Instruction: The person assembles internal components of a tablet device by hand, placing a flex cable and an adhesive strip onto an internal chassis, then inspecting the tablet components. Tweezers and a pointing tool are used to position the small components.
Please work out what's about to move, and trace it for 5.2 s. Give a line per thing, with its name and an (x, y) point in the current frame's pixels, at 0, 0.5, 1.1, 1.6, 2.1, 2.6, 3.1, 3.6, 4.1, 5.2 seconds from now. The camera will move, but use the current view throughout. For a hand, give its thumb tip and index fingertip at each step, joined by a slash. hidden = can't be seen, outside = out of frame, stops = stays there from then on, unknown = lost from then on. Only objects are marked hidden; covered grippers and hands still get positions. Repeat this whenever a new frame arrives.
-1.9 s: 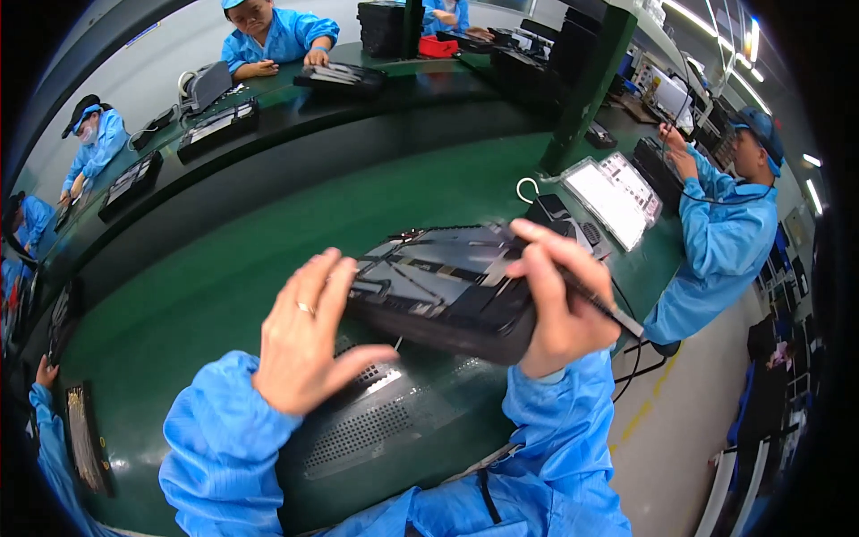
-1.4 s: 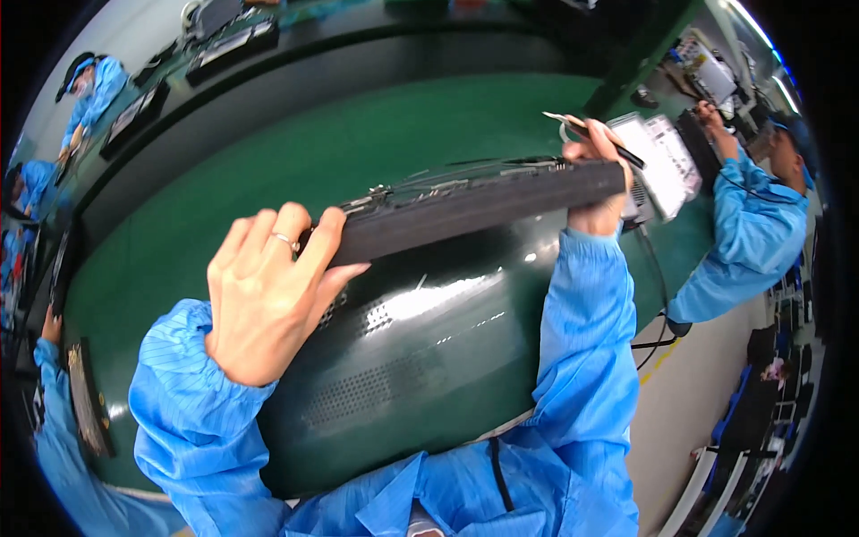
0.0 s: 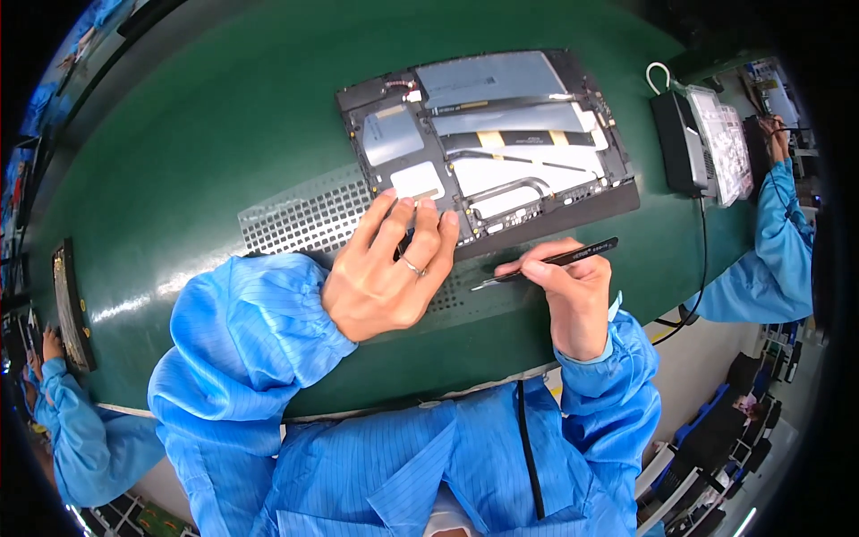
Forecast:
open tablet chassis in black foam tray: (483, 150) (528, 118) (523, 101) (525, 99) (519, 104) (523, 106) (509, 118) (448, 114) (506, 245) (463, 250)
black tweezers: (550, 262) (668, 163) (667, 132) (660, 128) (654, 132) (657, 151) (662, 258) (745, 237) (625, 159) (683, 316)
left hand: (428, 255)/(447, 216) (417, 216)/(422, 122) (423, 209)/(421, 116) (422, 212)/(420, 118) (421, 214)/(418, 121) (421, 214)/(418, 122) (429, 234)/(437, 138) (308, 174)/(325, 126) (322, 351)/(357, 378) (227, 162)/(175, 242)
right hand: (531, 269)/(526, 260) (648, 161)/(648, 139) (644, 123)/(644, 99) (635, 121)/(630, 101) (623, 124)/(622, 104) (609, 146)/(605, 112) (598, 208)/(654, 186) (746, 218)/(743, 204) (613, 149)/(593, 138) (653, 298)/(652, 257)

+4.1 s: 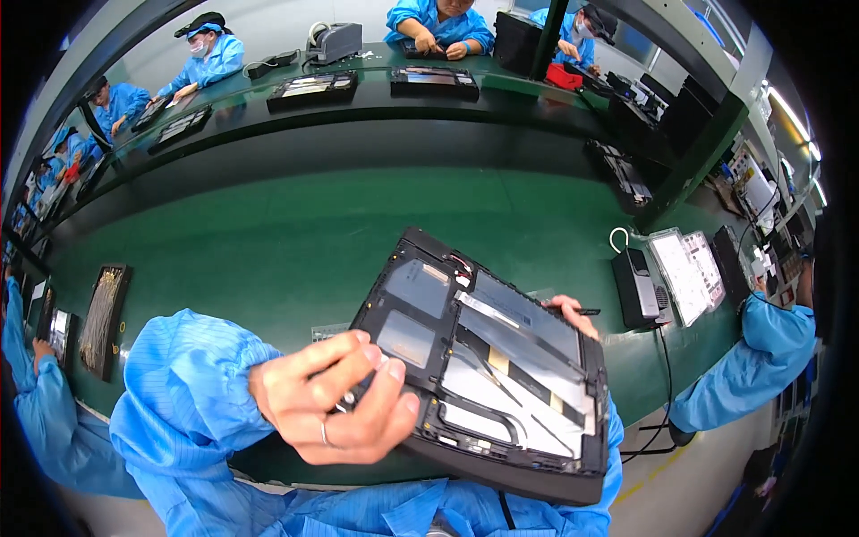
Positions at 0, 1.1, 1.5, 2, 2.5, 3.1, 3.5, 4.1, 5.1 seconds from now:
open tablet chassis in black foam tray: (483, 365) (457, 360) (457, 355) (457, 359) (460, 358) (462, 358) (462, 358) (452, 357) (354, 149)
black tweezers: (577, 310) (611, 396) (610, 394) (616, 393) (620, 390) (620, 387) (619, 389) (610, 391) (602, 345)
left hand: (380, 390)/(402, 395) (349, 289)/(334, 312) (355, 290)/(339, 314) (357, 296)/(351, 312) (370, 299)/(361, 310) (367, 297)/(365, 307) (376, 305)/(367, 309) (360, 292)/(353, 311) (286, 156)/(293, 145)
right hand: (568, 304)/(554, 299) (585, 390)/(579, 363) (586, 387)/(577, 360) (590, 387)/(583, 360) (596, 382)/(586, 358) (597, 379)/(585, 360) (594, 379)/(583, 360) (585, 386)/(576, 359) (603, 338)/(595, 322)

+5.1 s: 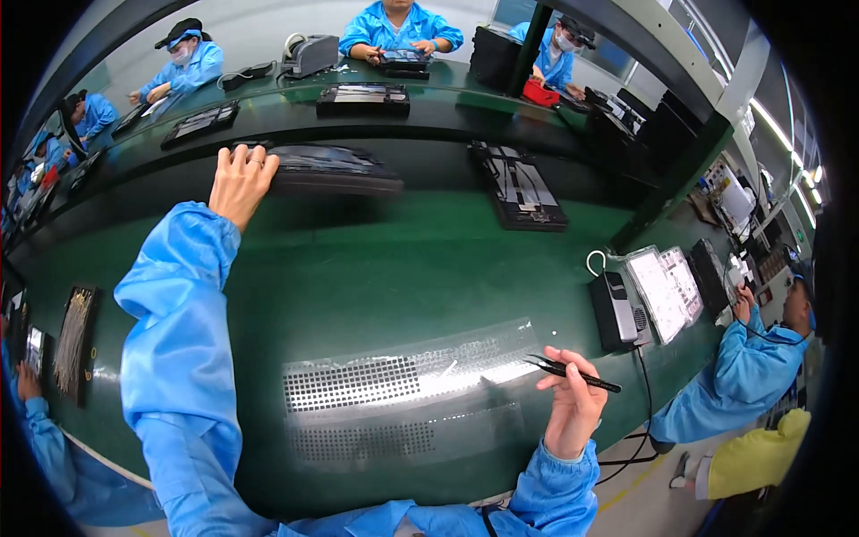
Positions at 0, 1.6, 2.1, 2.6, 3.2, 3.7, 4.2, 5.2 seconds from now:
open tablet chassis in black foam tray: (326, 169) (218, 198) stops
open tablet chassis in black foam tray: (518, 185) (518, 185) (518, 185) (518, 185) (518, 185) (518, 185) (424, 187) (480, 318)
black tweezers: (574, 373) (476, 368) (475, 362) (475, 357) (471, 356) (523, 277) (477, 208) (575, 364)
left hand: (258, 174)/(266, 163) (393, 416)/(416, 382) (397, 418)/(418, 381) (398, 419)/(419, 379) (396, 419)/(417, 379) (386, 392)/(405, 344) (393, 239)/(382, 202) (426, 376)/(425, 325)
right hand: (576, 366)/(567, 350) (454, 369)/(453, 360) unknown

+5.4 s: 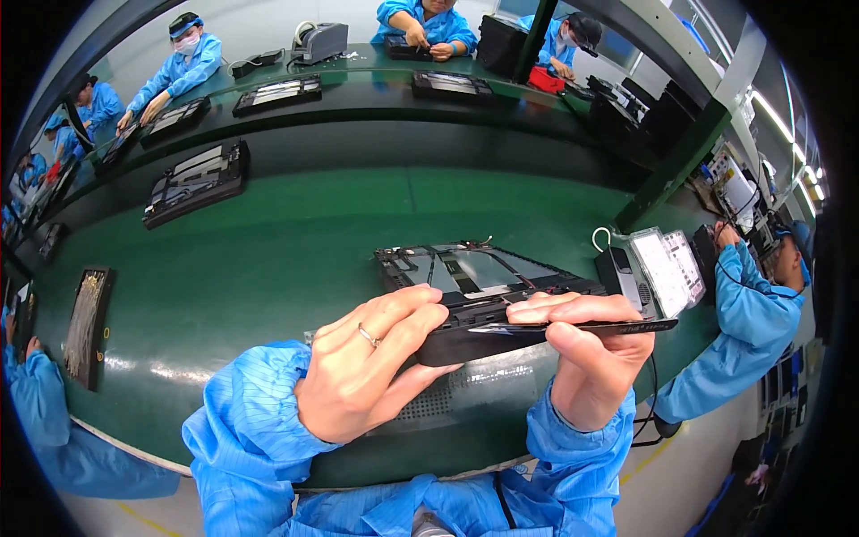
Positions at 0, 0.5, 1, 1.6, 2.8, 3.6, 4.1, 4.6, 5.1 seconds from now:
open tablet chassis in black foam tray: (483, 298) (456, 296) (451, 297) (442, 300) (514, 294) (501, 318) (498, 318) (505, 316) (527, 285)
black tweezers: (577, 328) (570, 325) (571, 327) (567, 337) hidden (535, 393) (533, 391) (542, 380) (595, 315)
left hand: (434, 366)/(439, 309) (426, 376)/(433, 315) (422, 379)/(429, 318) (414, 375)/(429, 339) (445, 326)/(477, 283) (463, 381)/(474, 355) (463, 381)/(475, 356) (464, 382)/(476, 356) (459, 353)/(476, 312)
right hand: (556, 339)/(561, 317) (555, 330)/(553, 310) (547, 333)/(551, 311) (538, 343)/(545, 317) (634, 257)/(624, 243) (509, 402)/(506, 393) (509, 398)/(508, 390) (529, 384)/(526, 380) (594, 317)/(595, 303)

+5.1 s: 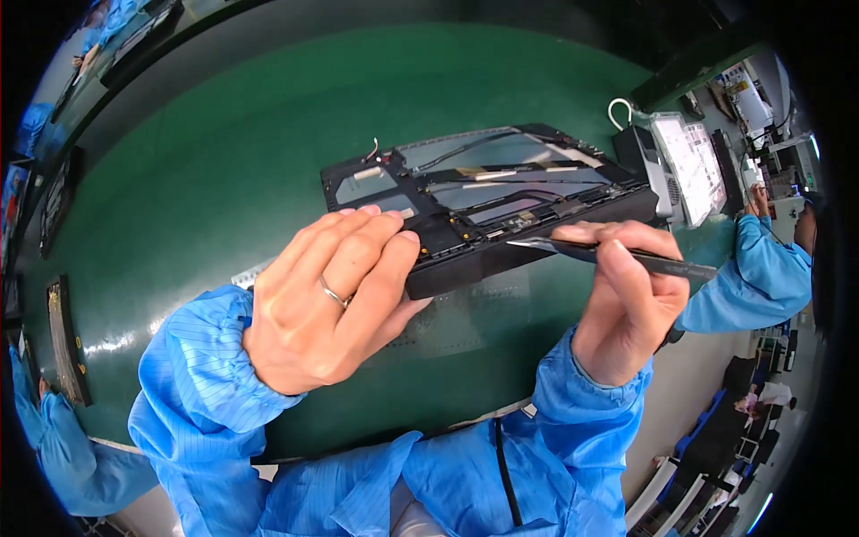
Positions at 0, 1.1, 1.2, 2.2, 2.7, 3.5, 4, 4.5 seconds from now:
open tablet chassis in black foam tray: (486, 204) (501, 195) (502, 195) (283, 34) (216, 66) stops
black tweezers: (611, 255) (612, 250) (612, 247) (565, 248) (528, 248) (492, 249) (520, 235) hidden
left hand: (398, 294)/(407, 241) (396, 291)/(411, 228) (396, 291)/(412, 229) (256, 91)/(244, 65) (301, 190)/(298, 140) outside unknown
right hand: (608, 257)/(611, 233) (585, 253)/(591, 228) (591, 252)/(599, 227) (550, 246)/(551, 234) (504, 253)/(502, 243) (463, 249)/(466, 236) (491, 233)/(490, 226) (492, 224)/(491, 218)

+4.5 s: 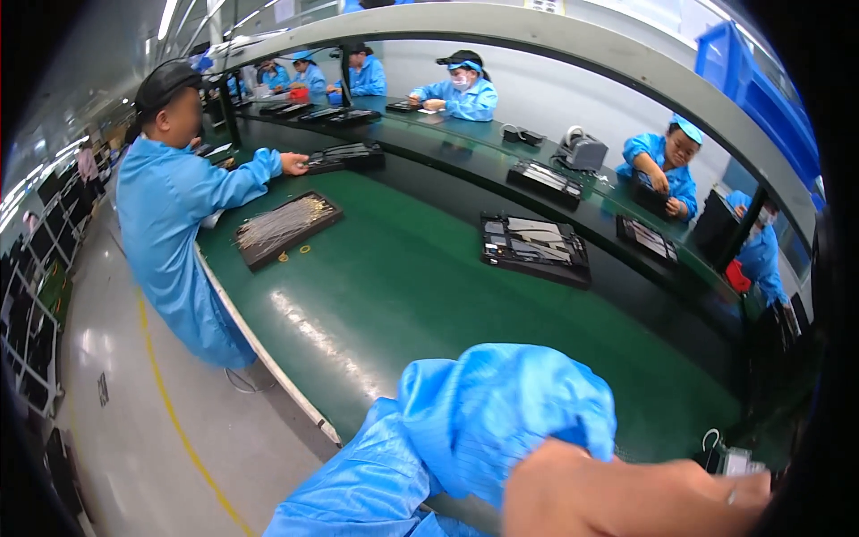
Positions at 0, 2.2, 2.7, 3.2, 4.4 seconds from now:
right hand: (604, 465)/(606, 461) (596, 453)/(600, 450) (598, 448)/(600, 447) (593, 450)/(600, 445) (595, 461)/(601, 454)

